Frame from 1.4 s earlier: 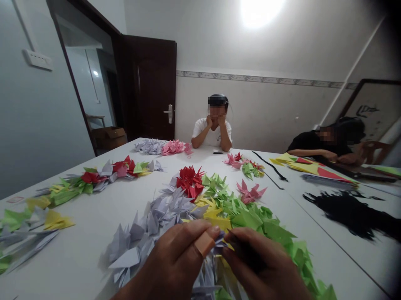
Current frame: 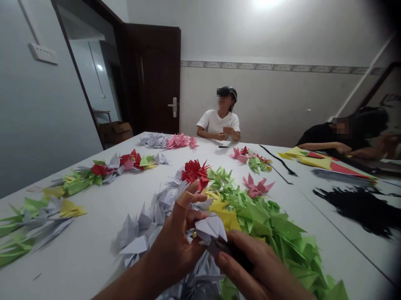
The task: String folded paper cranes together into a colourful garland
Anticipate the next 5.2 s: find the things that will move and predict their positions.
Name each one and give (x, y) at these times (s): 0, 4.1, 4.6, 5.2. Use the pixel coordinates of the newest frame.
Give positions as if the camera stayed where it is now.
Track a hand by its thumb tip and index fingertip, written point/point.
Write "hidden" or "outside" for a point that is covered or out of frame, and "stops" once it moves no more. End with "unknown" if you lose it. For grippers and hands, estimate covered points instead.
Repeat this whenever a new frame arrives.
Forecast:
lavender paper crane: (51, 231) (51, 231) (93, 227) (203, 216)
small dark craft tool: (237, 253) hidden hidden (283, 246)
left hand: (210, 233)/(193, 187) (63, 206)/(60, 204) unknown

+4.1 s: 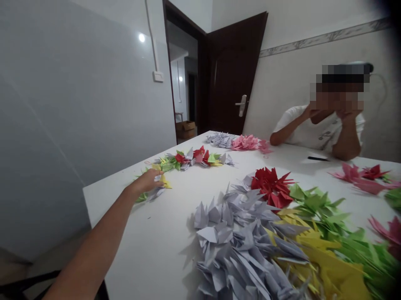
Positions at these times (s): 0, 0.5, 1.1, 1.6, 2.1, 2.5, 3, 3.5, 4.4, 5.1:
lavender paper crane: (155, 192) (184, 201) (379, 259) (382, 288) (347, 251) (359, 259) (377, 277) (351, 249) (378, 274) (358, 260)

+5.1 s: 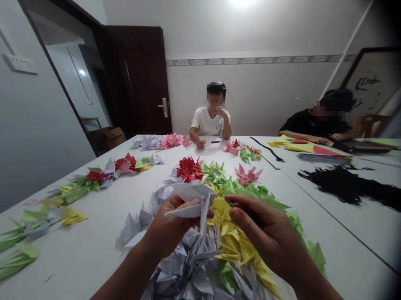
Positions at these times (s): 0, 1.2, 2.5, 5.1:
lavender paper crane: (196, 202) (200, 203) (175, 190) hidden
green paper crane: (20, 258) (20, 258) (20, 258) (211, 219)
small dark craft tool: (237, 206) (236, 213) (246, 206) hidden
left hand: (203, 199)/(203, 200) (204, 210)/(190, 176) (174, 197)/(172, 171) (213, 226)/(209, 235)
right hand: (230, 212)/(223, 202) (219, 214)/(216, 209) (233, 212)/(230, 211) unknown

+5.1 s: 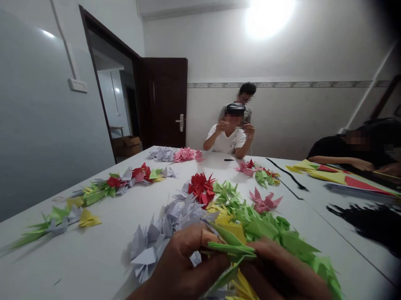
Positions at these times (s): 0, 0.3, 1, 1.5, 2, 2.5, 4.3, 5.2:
green paper crane: (231, 249) (220, 245) (217, 238) (217, 238) (215, 223) (226, 232) (194, 217) hidden
small dark craft tool: hidden hidden (245, 250) (245, 251) (245, 252) (256, 263) hidden (304, 221)
left hand: (231, 258)/(227, 268) (230, 244)/(226, 248) (226, 241)/(222, 239) (224, 242)/(221, 240) (215, 229)/(211, 228) (215, 237)/(222, 227) (188, 220)/(192, 221) (196, 231)/(201, 225)

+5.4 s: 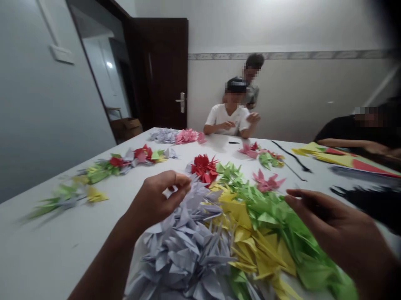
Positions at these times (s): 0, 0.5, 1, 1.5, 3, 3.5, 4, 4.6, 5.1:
yellow paper crane: (96, 196) (99, 197) (160, 173) (232, 212) (228, 206) (229, 205) (227, 200) (232, 207) (230, 203)
small dark craft tool: (298, 198) hidden hidden hidden outside (389, 171) (317, 205) (252, 236) (253, 223)
left hand: (187, 185)/(189, 183) (99, 185)/(94, 180) (151, 168)/(145, 159) (214, 207)/(215, 195) (204, 206)/(210, 197) (204, 205)/(208, 197) (205, 206)/(210, 192) (211, 218)/(219, 197) (208, 213)/(216, 192)

